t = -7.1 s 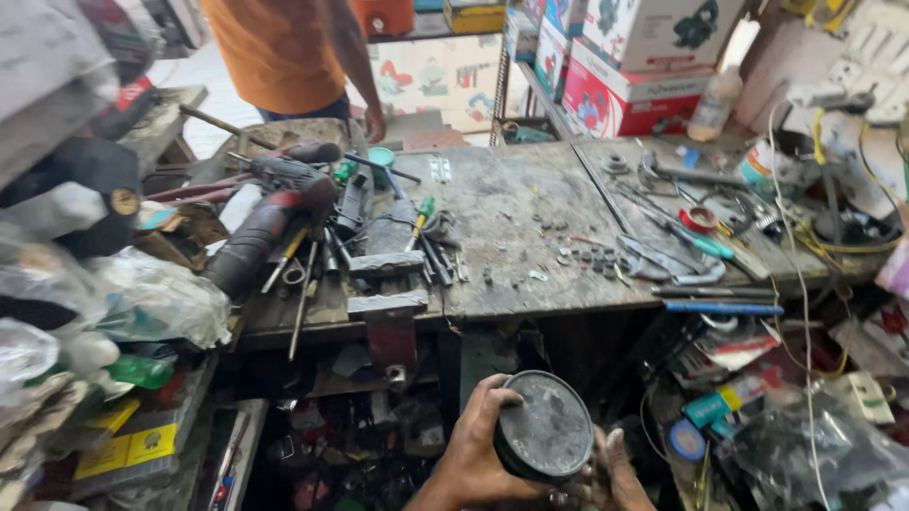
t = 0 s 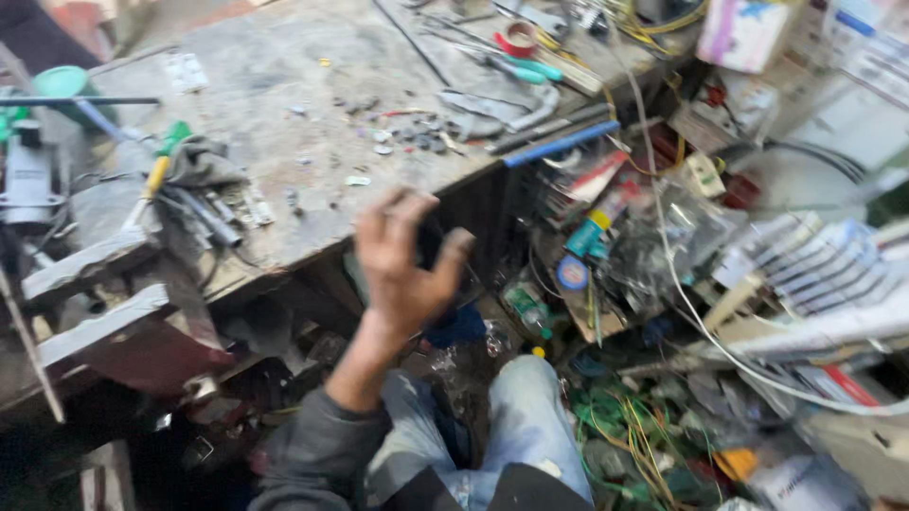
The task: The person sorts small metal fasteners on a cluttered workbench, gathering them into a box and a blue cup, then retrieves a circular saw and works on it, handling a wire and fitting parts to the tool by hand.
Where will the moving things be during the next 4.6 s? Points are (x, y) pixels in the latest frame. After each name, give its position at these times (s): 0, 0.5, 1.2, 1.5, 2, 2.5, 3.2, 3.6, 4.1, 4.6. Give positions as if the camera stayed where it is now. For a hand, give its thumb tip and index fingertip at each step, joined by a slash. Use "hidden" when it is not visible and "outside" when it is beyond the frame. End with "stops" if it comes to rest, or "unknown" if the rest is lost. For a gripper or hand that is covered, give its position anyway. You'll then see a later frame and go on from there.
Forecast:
white and green Powermatic cardboard box: hidden (635, 335) (523, 193) (418, 135) (334, 78) (319, 92) outside (270, 54) (291, 69) (283, 85)
bunch of small dark round fasteners: (419, 133) (419, 133) hidden hidden hidden hidden hidden (439, 115) hidden hidden
left hand: (457, 238)/(418, 206) (574, 365)/(549, 333) (401, 145)/(358, 138) (280, 78)/(257, 103) (204, 16)/(200, 42) (255, 33)/(192, 32) (304, 95)/(224, 80) (192, 161)/(206, 185) (192, 177)/(188, 198) (183, 194)/(192, 209)

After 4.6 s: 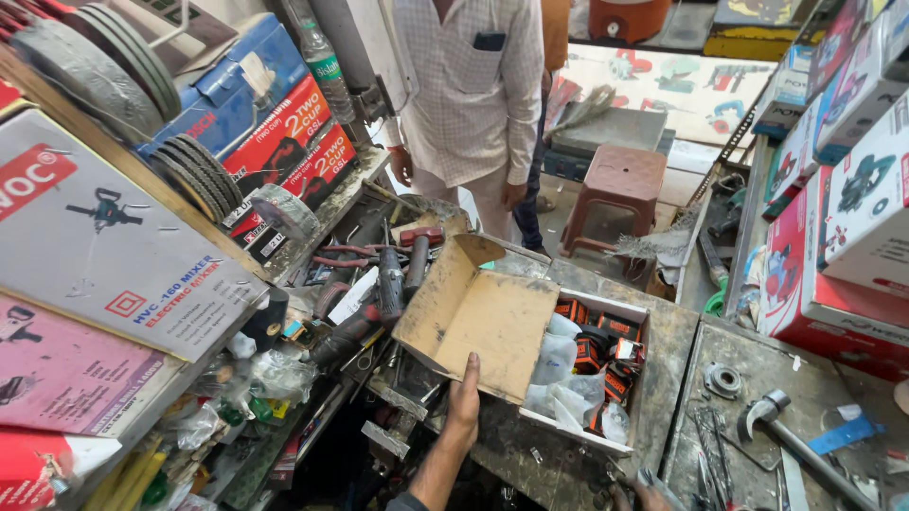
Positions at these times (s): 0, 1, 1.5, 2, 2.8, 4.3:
left hand: (471, 357)/(473, 346) (527, 449)/(532, 464) (580, 487)/(589, 476) (587, 494)/(584, 481) outside/(592, 496) outside/(604, 503)
right hand: (601, 464)/(614, 453) (626, 501)/(631, 499) (617, 493)/(631, 488) (639, 504)/(635, 503) outside/(642, 510) outside

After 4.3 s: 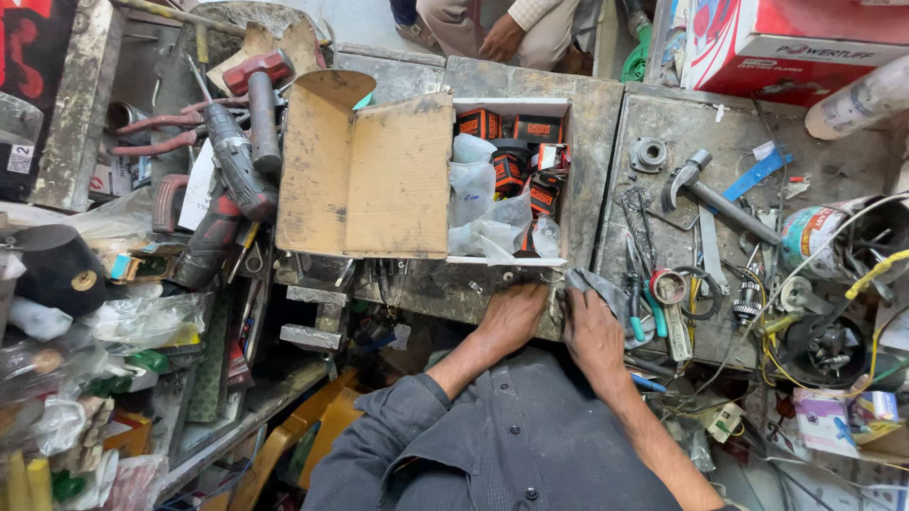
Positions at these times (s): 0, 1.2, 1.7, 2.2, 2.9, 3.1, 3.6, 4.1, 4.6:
white and green Powermatic cardboard box: (490, 180) (490, 180) (485, 180) (528, 182) (539, 187) (538, 193) (517, 189) (506, 182) (542, 225)
left hand: (543, 304)/(543, 294) (409, 277)/(416, 271) (434, 233)/(421, 213) (540, 281)/(546, 209) (615, 109)/(571, 102) (592, 111)/(576, 103) (576, 102)/(569, 101) (459, 162)/(436, 147) (468, 238)/(455, 186)
right hand: (566, 309)/(571, 291) (612, 258)/(607, 248) (596, 264)/(592, 254) (576, 286)/(587, 255) (564, 262)/(570, 245) (565, 266)/(578, 244) (543, 236)/(558, 225) (546, 223)/(546, 209) (596, 300)/(595, 243)

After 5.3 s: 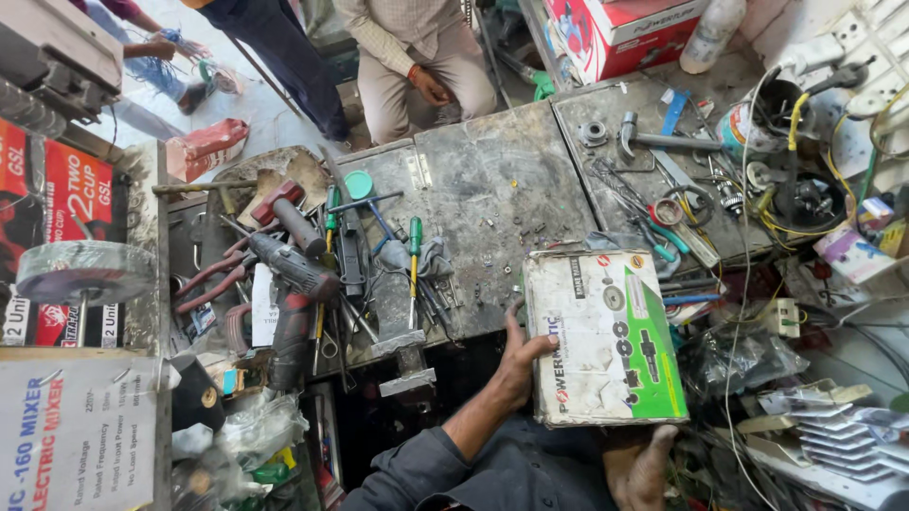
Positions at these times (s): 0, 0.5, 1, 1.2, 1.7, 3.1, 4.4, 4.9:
white and green Powermatic cardboard box: (604, 338) (631, 367) (644, 492) outside outside outside hidden hidden
left hand: (550, 342)/(525, 298) (594, 378)/(550, 318) (572, 366)/(571, 337) (585, 373)/(587, 348) (573, 305)/(569, 292) (529, 387)/(521, 373) (532, 377)/(530, 368) (523, 356)/(517, 341)
right hand: (677, 426)/(643, 380) (676, 435)/(658, 404) outside outside outside outside outside (617, 419)/(654, 414)

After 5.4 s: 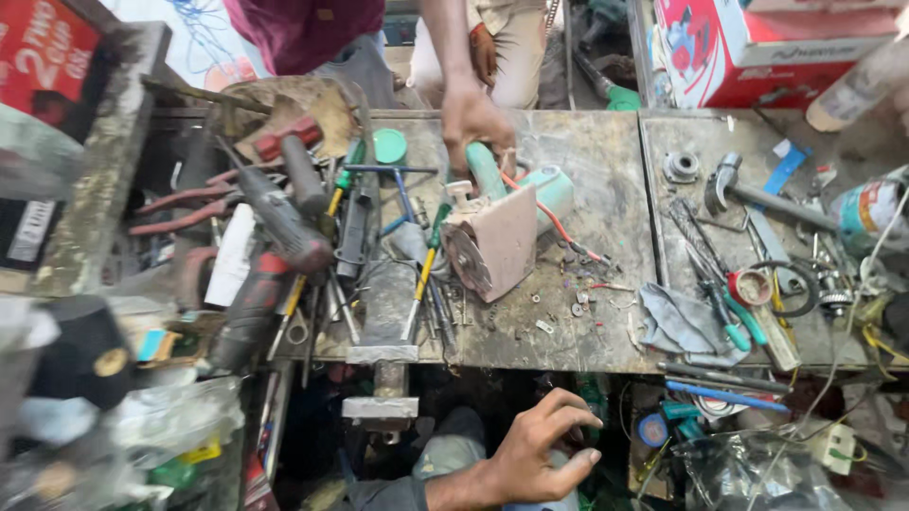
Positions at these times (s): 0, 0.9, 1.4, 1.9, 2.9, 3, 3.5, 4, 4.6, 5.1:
teal circular saw with orange cord: (500, 220) (500, 220) (500, 220) (500, 220) (530, 228) (532, 236) (518, 259) (521, 241) (503, 253) (509, 251)
left hand: (592, 456)/(593, 425) (494, 277)/(478, 279) (481, 291)/(471, 295) (479, 274)/(472, 284) (501, 255)/(483, 238) (501, 266)/(486, 246) (435, 287)/(452, 264) (463, 263)/(473, 243) (499, 250)/(503, 228) (513, 248)/(512, 222)

